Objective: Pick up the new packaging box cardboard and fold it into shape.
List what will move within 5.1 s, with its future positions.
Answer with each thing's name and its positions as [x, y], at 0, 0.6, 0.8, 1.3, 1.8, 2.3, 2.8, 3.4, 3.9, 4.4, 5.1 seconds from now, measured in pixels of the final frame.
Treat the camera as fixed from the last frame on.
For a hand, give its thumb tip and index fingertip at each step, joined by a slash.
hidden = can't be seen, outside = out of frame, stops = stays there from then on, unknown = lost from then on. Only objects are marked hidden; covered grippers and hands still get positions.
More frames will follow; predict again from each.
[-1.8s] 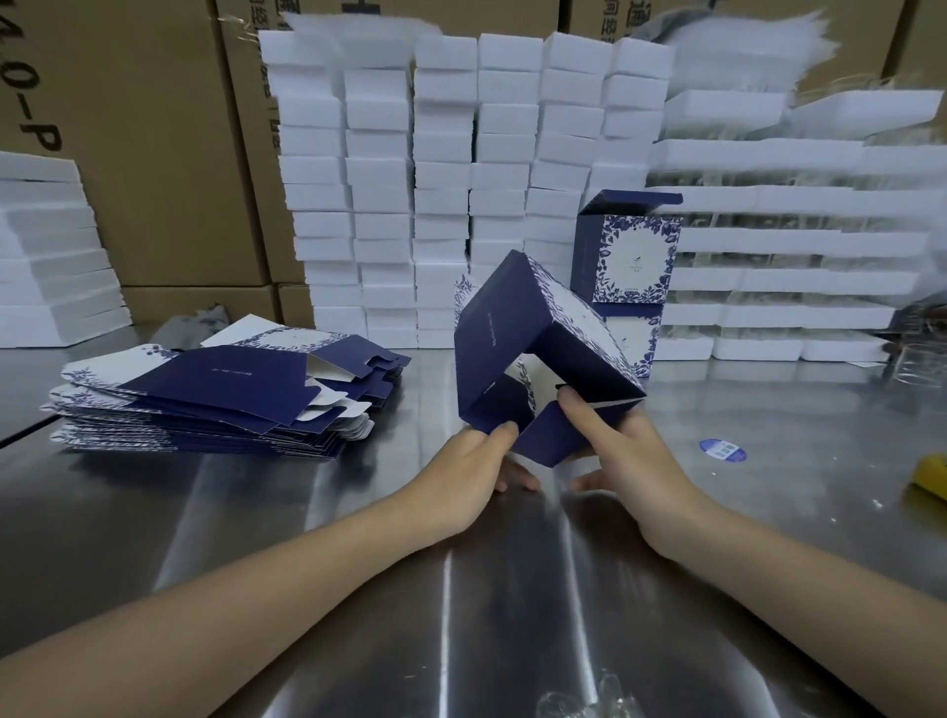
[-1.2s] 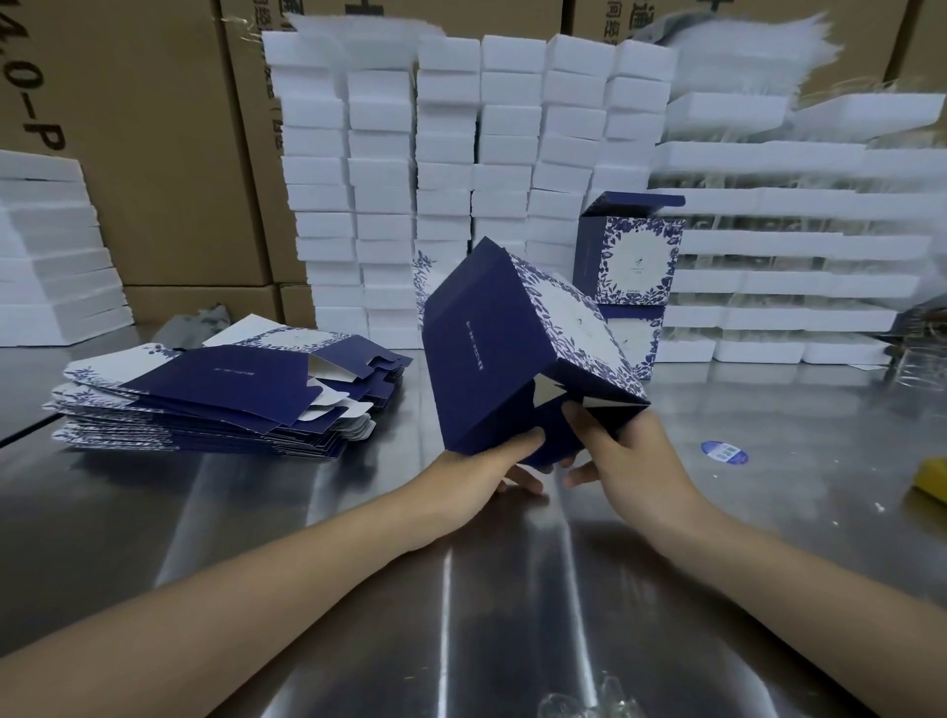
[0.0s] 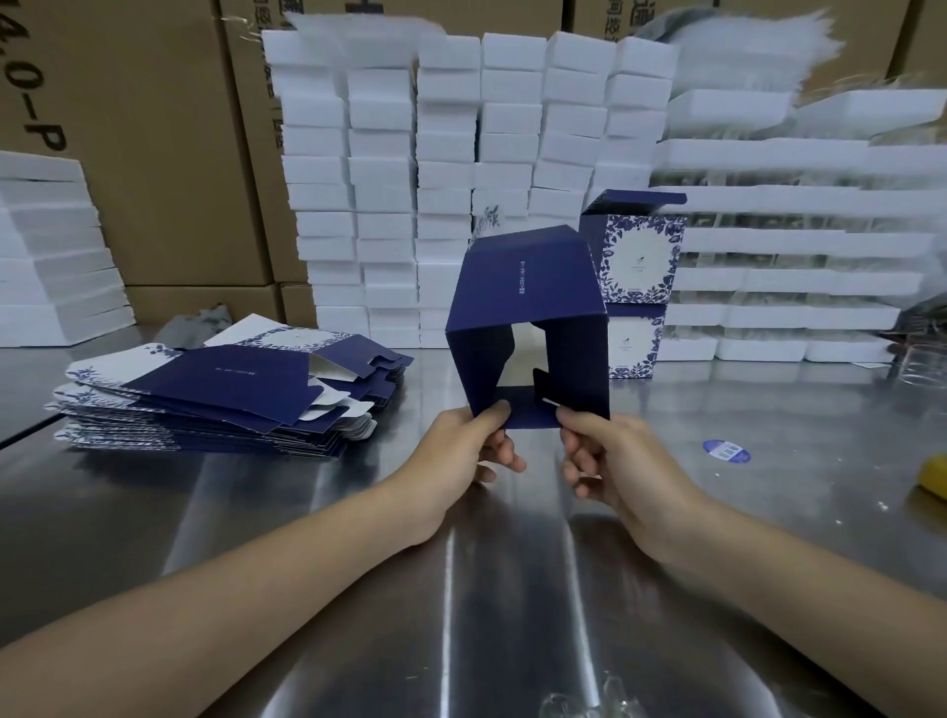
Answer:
navy floral packaging box: [530, 323] [545, 375] [544, 385] [533, 402] [539, 408] [533, 415] [538, 415] [531, 414] stops
left hand: [503, 406]/[495, 439] [494, 390]/[477, 341] [488, 392]/[486, 372] [481, 421]/[479, 348] [516, 417]/[499, 358] [465, 409]/[482, 375] [495, 410]/[492, 374] [521, 424]/[493, 366] [517, 443]/[492, 352] [505, 434]/[486, 351] [507, 418]/[487, 342]
right hand: [554, 416]/[571, 448] [603, 382]/[600, 429] [599, 390]/[602, 389] [581, 427]/[580, 360] [562, 426]/[574, 359] [589, 410]/[570, 373] [575, 415]/[573, 367] [548, 440]/[568, 361] [552, 446]/[572, 355] [553, 441]/[578, 349] [553, 434]/[574, 349]

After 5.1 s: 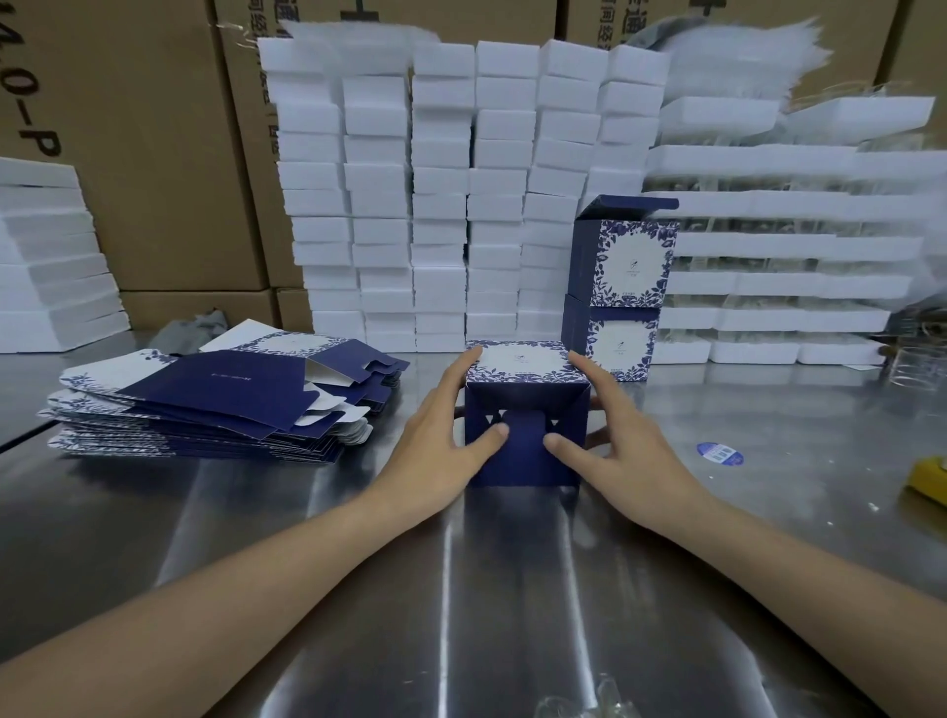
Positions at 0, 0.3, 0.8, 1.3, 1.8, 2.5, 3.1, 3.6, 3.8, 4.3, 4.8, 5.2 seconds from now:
navy floral packaging box: [525, 412] [528, 413] [527, 413] [526, 413] [526, 413] [530, 384] [518, 389] [526, 384] [533, 384] [582, 361] [600, 360] [658, 414]
left hand: [503, 422]/[482, 347] [500, 443]/[483, 351] [495, 440]/[482, 351] [491, 419]/[483, 352] [499, 436]/[482, 353] [488, 405]/[484, 369] [490, 400]/[490, 360] [497, 412]/[495, 354] [507, 419]/[496, 343] [534, 464]/[532, 372] [555, 488]/[561, 391] [567, 505]/[604, 429]
right hand: [548, 438]/[569, 354] [548, 455]/[572, 354] [548, 453]/[576, 354] [552, 433]/[576, 351] [545, 453]/[573, 354] [577, 415]/[578, 379] [568, 426]/[557, 354] [571, 411]/[586, 325] [579, 406]/[590, 329] [574, 428]/[548, 364] [605, 420]/[576, 354] [526, 434]/[511, 405]

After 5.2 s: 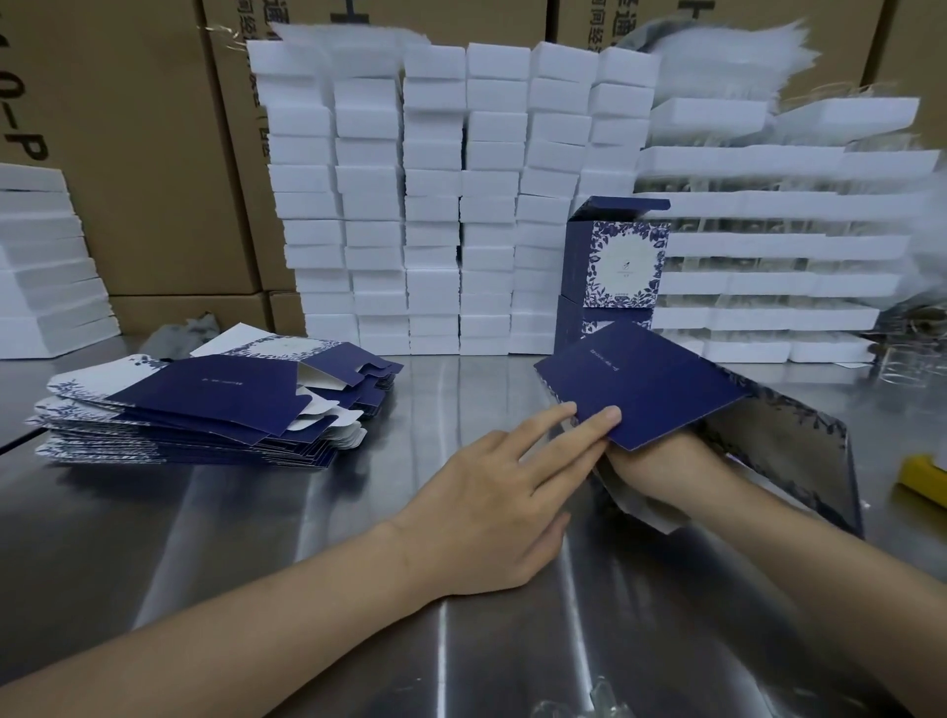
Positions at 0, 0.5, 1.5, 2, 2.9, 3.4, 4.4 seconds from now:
navy floral packaging box: [651, 415] [628, 419] [601, 428] [560, 360] [571, 383] [540, 373] [566, 374]
left hand: [562, 507]/[597, 431] [558, 493]/[581, 415] [576, 493]/[606, 429] [529, 491]/[559, 428] [522, 473]/[548, 386] [510, 451]/[492, 359] [509, 418]/[511, 416]
right hand: [520, 436]/[505, 407] [588, 409]/[619, 375] [566, 493]/[565, 481] [581, 384]/[572, 327] [585, 396]/[548, 385] [570, 452]/[550, 414] [554, 414]/[554, 417]

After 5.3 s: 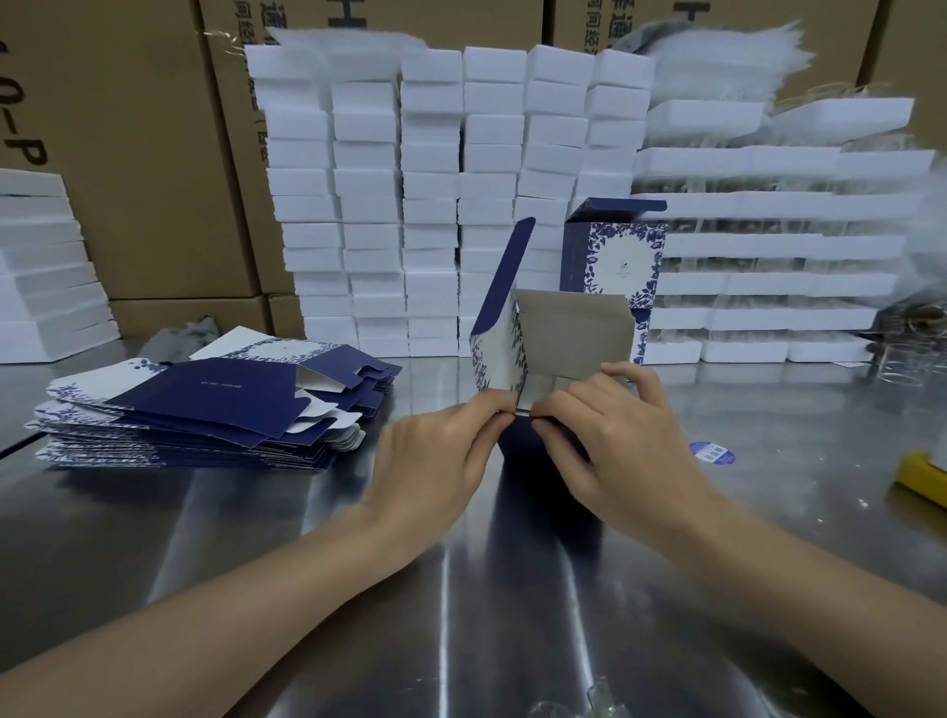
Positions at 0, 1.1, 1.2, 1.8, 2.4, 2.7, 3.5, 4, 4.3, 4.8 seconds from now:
navy floral packaging box: [562, 376] [544, 374] [541, 372] [536, 376] [530, 382] [527, 386] [534, 377] [522, 372] [519, 381] [529, 369]
left hand: [506, 415]/[507, 407] [490, 405]/[487, 400] [490, 407]/[486, 402] [502, 420]/[503, 409] [503, 424]/[502, 415] [506, 427]/[509, 419] [502, 418]/[506, 410] [494, 414]/[498, 404] [500, 425]/[508, 412] [494, 431]/[510, 409]
right hand: [551, 415]/[550, 418] [561, 406]/[566, 415] [563, 407]/[567, 418] [560, 420]/[561, 427] [554, 426]/[558, 432] [551, 430]/[556, 436] [561, 420]/[564, 424] [561, 412]/[566, 416] [544, 417]/[551, 416] [574, 397]/[568, 375]

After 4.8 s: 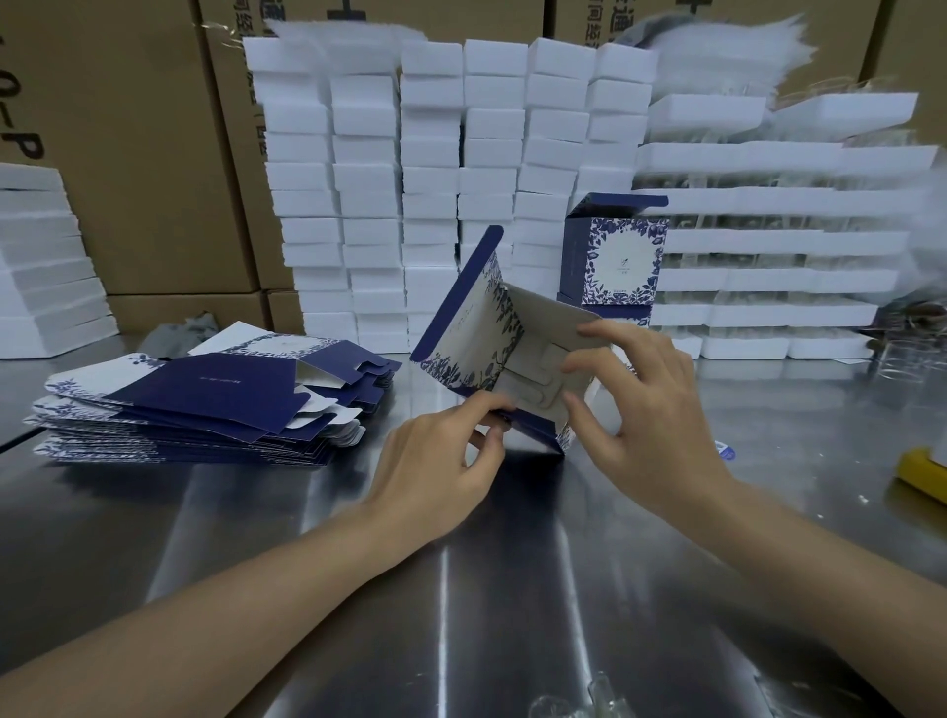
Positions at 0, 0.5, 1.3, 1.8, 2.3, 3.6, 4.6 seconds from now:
navy floral packaging box: [530, 364] [532, 367] [559, 400] [557, 378] [559, 368] [537, 352] [525, 339]
left hand: [494, 426]/[511, 404] [500, 419]/[510, 404] [487, 415]/[508, 396] [515, 439]/[540, 397] [512, 429]/[522, 354] [506, 411]/[515, 470] [481, 393]/[535, 437]
right hand: [575, 393]/[569, 370] [571, 385]/[567, 343] [605, 386]/[600, 350] [586, 396]/[581, 398] [581, 407]/[582, 426] [531, 412]/[527, 451] [550, 379]/[540, 437]

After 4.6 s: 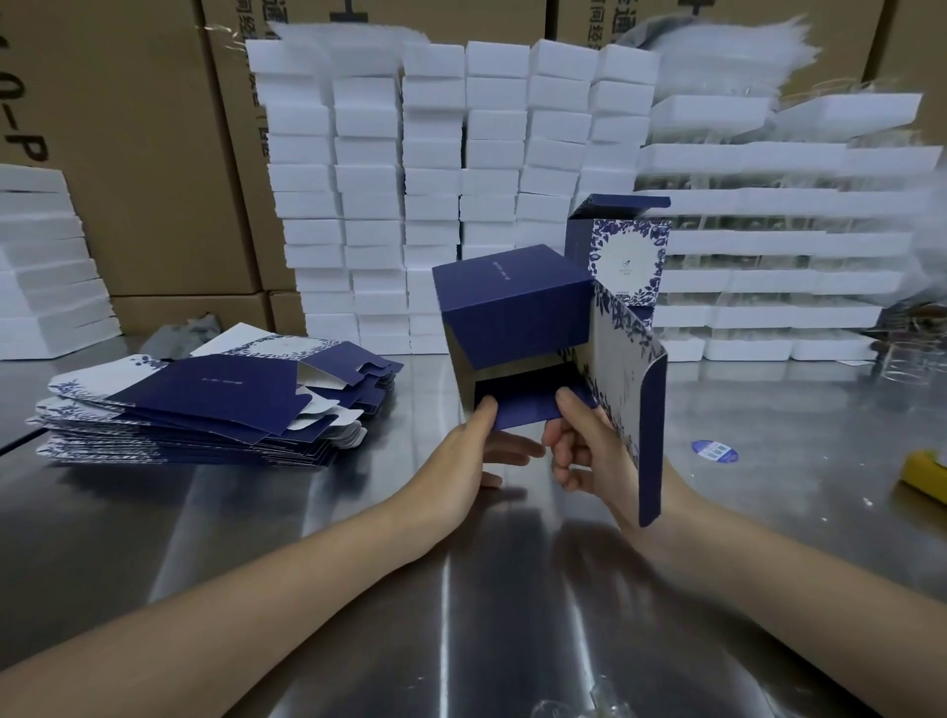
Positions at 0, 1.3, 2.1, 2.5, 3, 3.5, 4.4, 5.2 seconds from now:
navy floral packaging box: [527, 340] [526, 342] [511, 354] [513, 355] [515, 353] [518, 345] stops
left hand: [482, 395]/[537, 439] [513, 412]/[547, 472] [491, 400]/[551, 428] [495, 412]/[551, 454] [493, 412]/[549, 454] [485, 407]/[542, 443] [486, 402]/[534, 420] [488, 407]/[543, 440]
right hand: [552, 381]/[542, 439] [527, 410]/[524, 460] [557, 389]/[546, 444] [552, 389]/[538, 442] [551, 391]/[542, 448] [553, 392]/[542, 444] [560, 386]/[551, 440] [554, 395]/[548, 441]

